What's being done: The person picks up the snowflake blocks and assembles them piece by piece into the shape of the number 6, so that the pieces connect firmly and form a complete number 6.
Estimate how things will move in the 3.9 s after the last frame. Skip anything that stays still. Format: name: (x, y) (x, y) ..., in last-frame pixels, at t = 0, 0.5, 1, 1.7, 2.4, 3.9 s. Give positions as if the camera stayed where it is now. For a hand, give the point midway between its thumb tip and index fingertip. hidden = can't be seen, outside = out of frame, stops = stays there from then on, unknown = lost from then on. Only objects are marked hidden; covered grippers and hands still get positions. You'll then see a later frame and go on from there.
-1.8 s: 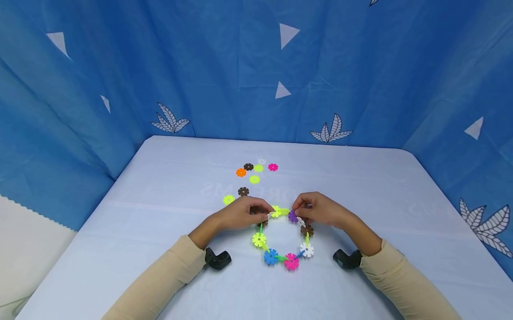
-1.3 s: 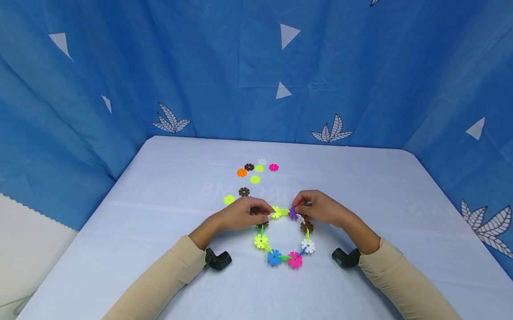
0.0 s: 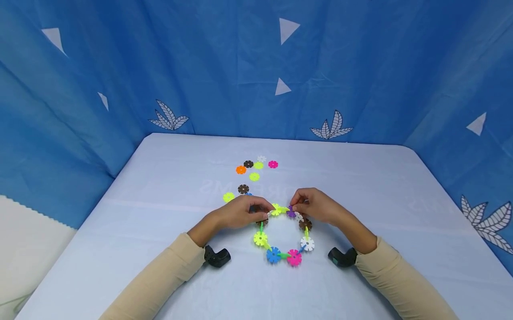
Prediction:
pink snowflake block: (273, 164) (273, 164) (273, 164) (273, 164) (273, 165) (278, 205)
right hand: (293, 210) (292, 210) (292, 210) (288, 210) (273, 165) (277, 209)

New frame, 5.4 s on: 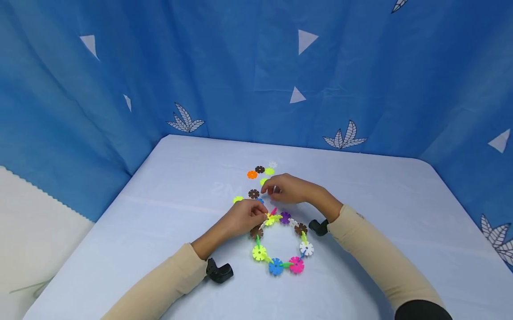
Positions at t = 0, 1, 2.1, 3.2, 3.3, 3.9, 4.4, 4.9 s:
blue snowflake block: (261, 200) (280, 198) (281, 207) stops
brown snowflake block: (253, 194) (253, 194) (253, 194) (253, 194) (253, 194) (254, 192) (275, 195) (287, 201)
right hand: (266, 198) (279, 200) (280, 205) (276, 210) (276, 210) (253, 194) (275, 199) (287, 203)

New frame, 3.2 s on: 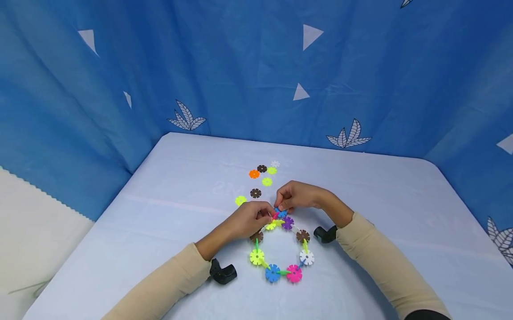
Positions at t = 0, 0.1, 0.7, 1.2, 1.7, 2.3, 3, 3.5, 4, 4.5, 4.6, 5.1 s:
brown snowflake block: (256, 193) (256, 193) (256, 193) (277, 196) (289, 202) stops
neon yellow snowflake block: (240, 201) (240, 201) (240, 201) (240, 201) (240, 201) (240, 201) (240, 201) (241, 202) (263, 194) (292, 190) (294, 192) (291, 195)
right hand: (278, 211) (278, 211) (254, 195) (276, 199) (289, 204) (288, 208) (280, 196) (243, 200) (263, 196) (294, 190) (295, 190) (292, 193)

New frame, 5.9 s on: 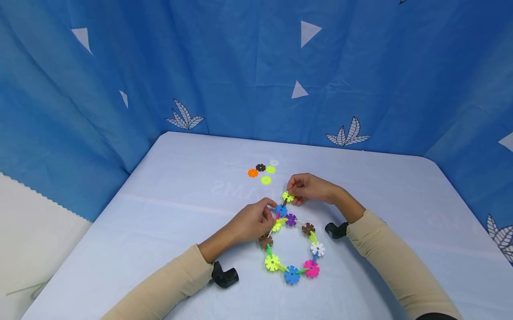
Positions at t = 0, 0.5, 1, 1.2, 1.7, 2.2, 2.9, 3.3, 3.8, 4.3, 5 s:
pink snowflake block: (278, 217) (276, 219) (275, 223) (275, 225) (275, 224) (274, 224) (273, 224) (273, 224) stops
blue snowflake block: (281, 211) (280, 213) (278, 217) (278, 218) stops
brown snowflake block: (285, 203) (282, 204) (280, 208) (279, 209) stops
neon yellow snowflake block: (288, 196) (284, 197) (281, 201) (281, 202) stops
neon yellow snowflake block: (266, 180) (266, 180) (266, 180) (266, 180) (266, 180) (273, 186) (292, 197) (287, 199) stops
left hand: (275, 217) (277, 209) (278, 213) (278, 213) (277, 213) (277, 211) (276, 202) stops
right hand: (289, 194) (286, 195) (282, 200) (282, 201) (272, 185) (271, 188) (291, 199) (289, 201) (288, 200) (287, 205) (287, 189)

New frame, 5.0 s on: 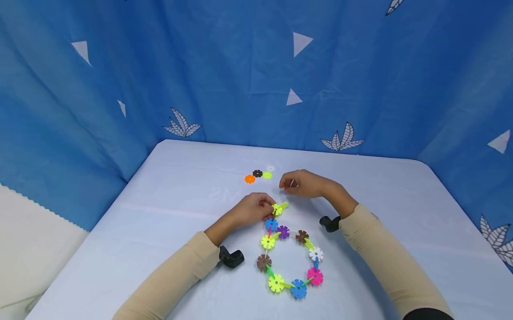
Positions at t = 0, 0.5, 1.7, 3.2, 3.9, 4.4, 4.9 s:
neon yellow snowflake block: (267, 175) (268, 176) (294, 201) (289, 204) stops
white snowflake block: (271, 168) (271, 168) (271, 168) (271, 168) (278, 176) (301, 198) (299, 204)
right hand: (283, 193) (267, 179) (297, 200) (285, 187) (278, 178) (302, 200) (302, 208)

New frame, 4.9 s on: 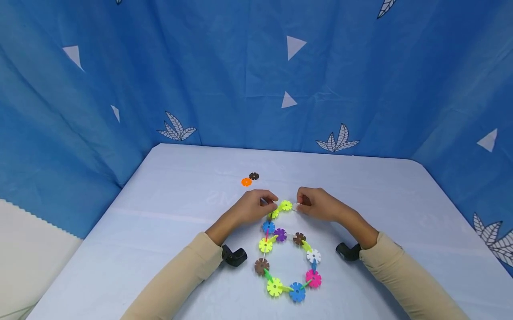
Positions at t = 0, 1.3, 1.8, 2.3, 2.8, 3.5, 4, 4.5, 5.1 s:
neon yellow snowflake block: (275, 212) (272, 216) (267, 220) stops
neon yellow snowflake block: (286, 205) (281, 205) (274, 207) stops
white snowflake block: (296, 205) (289, 204) (283, 205) stops
dark brown snowflake block: (254, 176) (254, 176) (254, 176) (254, 176) (264, 181) (296, 202) (295, 207) stops
left hand: (277, 206) (277, 211) (270, 214) stops
right hand: (299, 210) (293, 210) (286, 210) (267, 177) (263, 184) (296, 202) (297, 205) (295, 208) (293, 208)

